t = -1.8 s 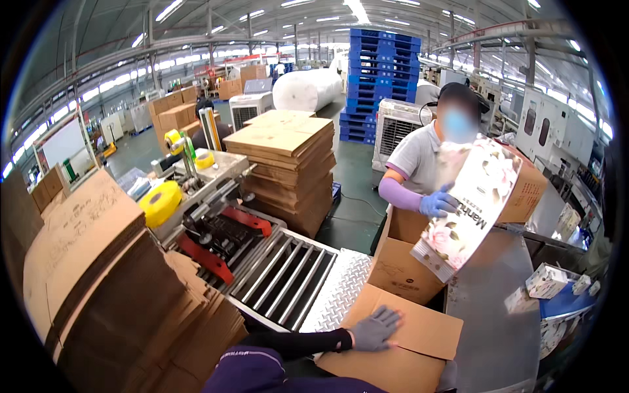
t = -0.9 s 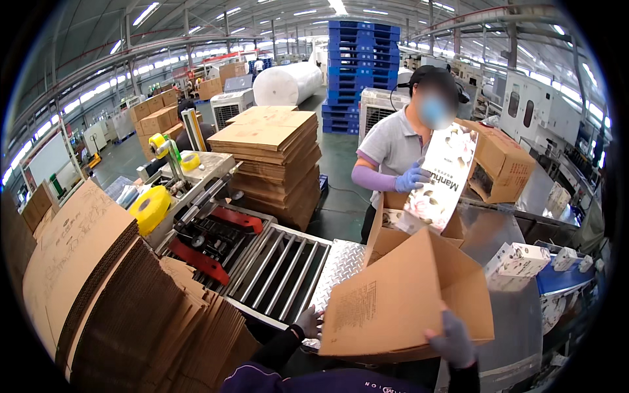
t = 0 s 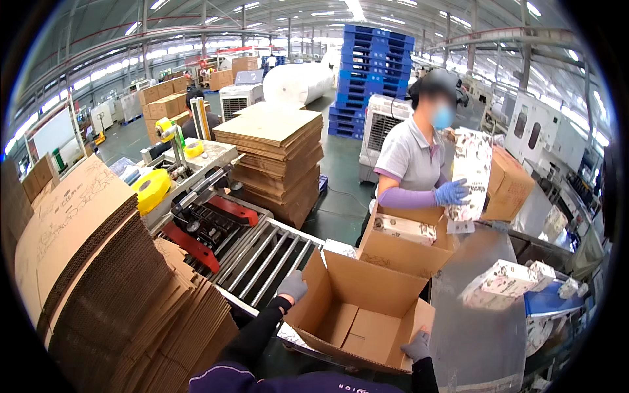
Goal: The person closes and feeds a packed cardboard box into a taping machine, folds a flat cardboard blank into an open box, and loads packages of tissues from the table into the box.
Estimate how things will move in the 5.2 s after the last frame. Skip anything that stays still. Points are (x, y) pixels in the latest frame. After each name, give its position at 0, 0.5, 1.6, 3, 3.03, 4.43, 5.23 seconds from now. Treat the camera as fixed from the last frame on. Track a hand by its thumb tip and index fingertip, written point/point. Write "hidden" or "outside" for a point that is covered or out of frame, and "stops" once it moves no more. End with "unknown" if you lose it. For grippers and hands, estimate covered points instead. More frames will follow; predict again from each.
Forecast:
cardboard box: (359, 312) (384, 321) (392, 323) (379, 329) (377, 329) (463, 295) (463, 295)
floral tissue pack: hidden hidden hidden (546, 286) (546, 286) (525, 294) (475, 329)
left hand: (306, 282)/(302, 279) (357, 300)/(354, 299) (352, 298)/(354, 283) (341, 314)/(337, 300) (340, 314)/(337, 299) (514, 317)/(516, 300) (475, 338)/(488, 316)
right hand: (401, 348)/(425, 329) (451, 353)/(458, 345) (458, 384)/(469, 382) (466, 381)/(480, 378) (468, 377)/(482, 376) (523, 300)/(530, 284) (495, 325)/(495, 331)

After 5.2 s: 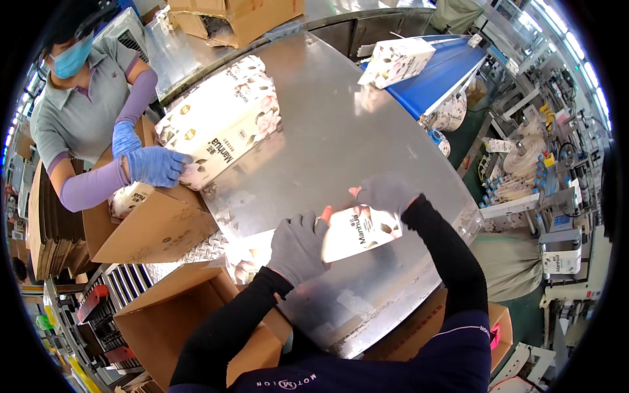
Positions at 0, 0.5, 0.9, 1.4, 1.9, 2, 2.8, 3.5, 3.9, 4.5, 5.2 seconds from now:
floral tissue pack: (319, 241) (305, 246) (299, 239) (278, 320) (250, 321) (256, 316) (248, 327) (246, 330) (242, 326) (232, 332) (243, 323)
floral tissue pack: (398, 61) (356, 81) (359, 130) (399, 181) (178, 264) (160, 319) (233, 300) (231, 301) (230, 298) (221, 305) (241, 288)
left hand: (329, 254)/(326, 208) (319, 248)/(322, 213) (316, 253)/(320, 212) (248, 325)/(238, 316) (238, 334)/(225, 316) (242, 330)/(233, 311) (233, 346)/(225, 327) (241, 346)/(231, 329) (241, 345)/(231, 328) (250, 348)/(242, 331) (214, 309)/(220, 313)
right hand: (359, 195)/(369, 195) (334, 78)/(332, 65) (324, 127)/(339, 93) (405, 210)/(424, 187) (251, 316)/(254, 262) (208, 329)/(183, 293) (390, 306)/(400, 293) (425, 371)/(427, 372) (427, 372)/(429, 372) (486, 358)/(491, 353) (241, 303)/(238, 299)

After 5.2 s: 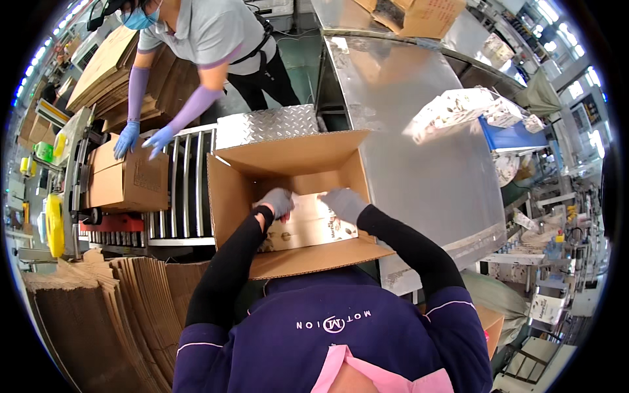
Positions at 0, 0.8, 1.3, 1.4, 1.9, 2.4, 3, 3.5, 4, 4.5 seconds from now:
floral tissue pack: (307, 233) (312, 229) (321, 231) (321, 231) (321, 231) hidden hidden hidden hidden hidden
floral tissue pack: (307, 207) (294, 210) stops
floral tissue pack: (447, 111) (434, 113) (410, 148) (413, 149) (411, 150) (318, 200) (302, 242) (302, 241) (299, 240) (308, 235)
floral tissue pack: (503, 113) (503, 113) (482, 102) (474, 109) (452, 132) (448, 170) (292, 183) stops
floral tissue pack: (533, 123) (533, 123) (533, 123) (533, 123) (533, 123) (533, 123) (533, 123) (455, 109) (429, 129) (440, 158)
left hand: (293, 205)/(294, 212) (313, 214)/(305, 207) (410, 162)/(427, 135) (412, 160)/(427, 136) (412, 150)/(423, 141) (301, 222)/(301, 185) (301, 257)/(299, 224) (298, 261)/(296, 228) (288, 255)/(287, 225) (313, 250)/(306, 217)
right hand: (328, 208)/(325, 203) (444, 105)/(443, 89) (468, 104)/(474, 94) (461, 107)/(463, 93) (442, 151)/(460, 133) (456, 193)/(467, 178) (309, 211)/(307, 182) (448, 117)/(448, 95) (419, 105)/(441, 97) (455, 176)/(451, 162)

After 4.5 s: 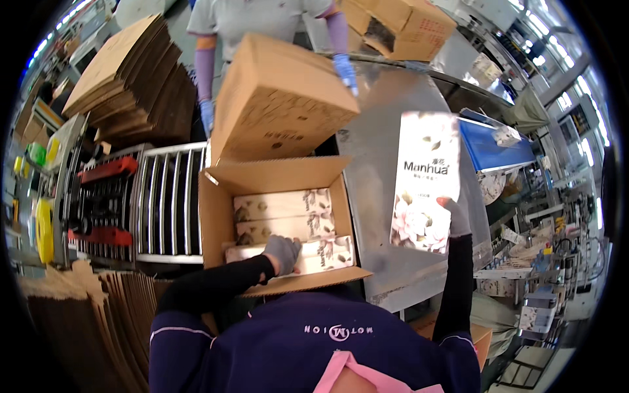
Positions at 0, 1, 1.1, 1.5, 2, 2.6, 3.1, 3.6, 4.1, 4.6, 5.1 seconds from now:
cardboard box: (280, 226) (280, 226) (280, 226) (280, 226) (280, 226) (280, 226) (276, 232) (196, 218) (157, 214) (146, 220) (116, 197)
floral tissue pack: (426, 182) (278, 234) (275, 235) (265, 245) (264, 242) (288, 227) (216, 217) (216, 217) (216, 217) hidden hidden
floral tissue pack: (505, 137) (505, 137) (505, 137) (505, 137) (428, 151) (398, 141) (276, 204) (215, 188) (215, 188) hidden hidden
left hand: (299, 272)/(293, 240) (284, 242)/(272, 217) (282, 241)/(271, 217) (276, 244)/(268, 219) (277, 241)/(267, 219) (291, 231)/(281, 211) (209, 240)/(192, 220) (135, 208)/(134, 202) (179, 209)/(171, 216) (152, 215)/(142, 202) (150, 177)/(143, 165)
right hand: (439, 200)/(436, 186) (401, 219)/(417, 206) (418, 213)/(433, 204) (466, 164)/(476, 155) (412, 128)/(427, 122) (417, 197)/(439, 166) (311, 211)/(313, 186) (303, 224)/(312, 217) (184, 276)/(193, 241) (218, 204)/(246, 182) (203, 209)/(223, 199)

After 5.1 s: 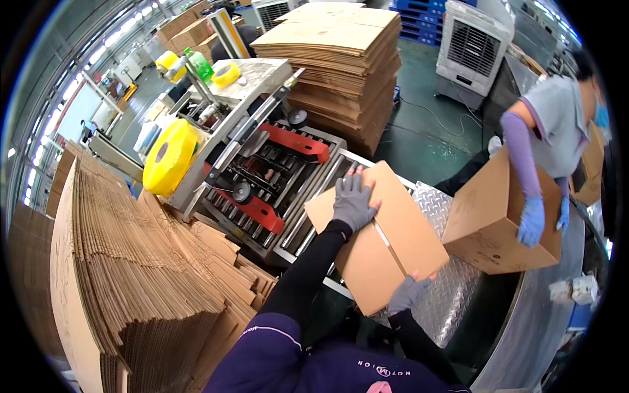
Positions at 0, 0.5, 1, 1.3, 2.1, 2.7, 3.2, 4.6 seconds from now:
cardboard box: (377, 236) (293, 163) (262, 188) (262, 188) (262, 188) hidden hidden hidden
cardboard box: (67, 265) (67, 265) (67, 265) (67, 265) (75, 282) (361, 336) (463, 342) (469, 350)
left hand: (375, 203)/(370, 183) (306, 158)/(289, 143) (344, 258)/(326, 240) (306, 333)/(297, 326) outside unknown
right hand: (415, 271)/(434, 269) (345, 177)/(367, 172) (355, 263)/(362, 249) (403, 317)/(405, 308) (430, 330)/(430, 321) (501, 388)/(508, 388) (531, 338)/(546, 331) (503, 350)/(512, 343)

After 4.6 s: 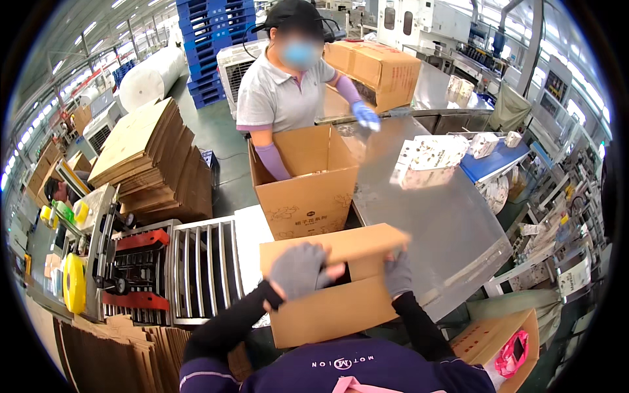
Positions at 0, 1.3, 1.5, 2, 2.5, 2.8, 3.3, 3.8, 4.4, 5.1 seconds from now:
cardboard box: (334, 285) (305, 252) (306, 256) (295, 262) (312, 250) (308, 253) stops
left hand: (332, 266)/(318, 246) (248, 270)/(235, 254) (246, 271)/(234, 250) (234, 274)/(227, 262) (262, 259)/(254, 251) (258, 259)/(250, 253) (261, 263)/(252, 255) (264, 262)/(253, 252) (264, 258)/(254, 246) (262, 259)/(249, 249)
right hand: (385, 260)/(391, 248) (262, 321)/(262, 318) (355, 261)/(364, 228) (355, 264)/(354, 252) (428, 269)/(441, 260) stops

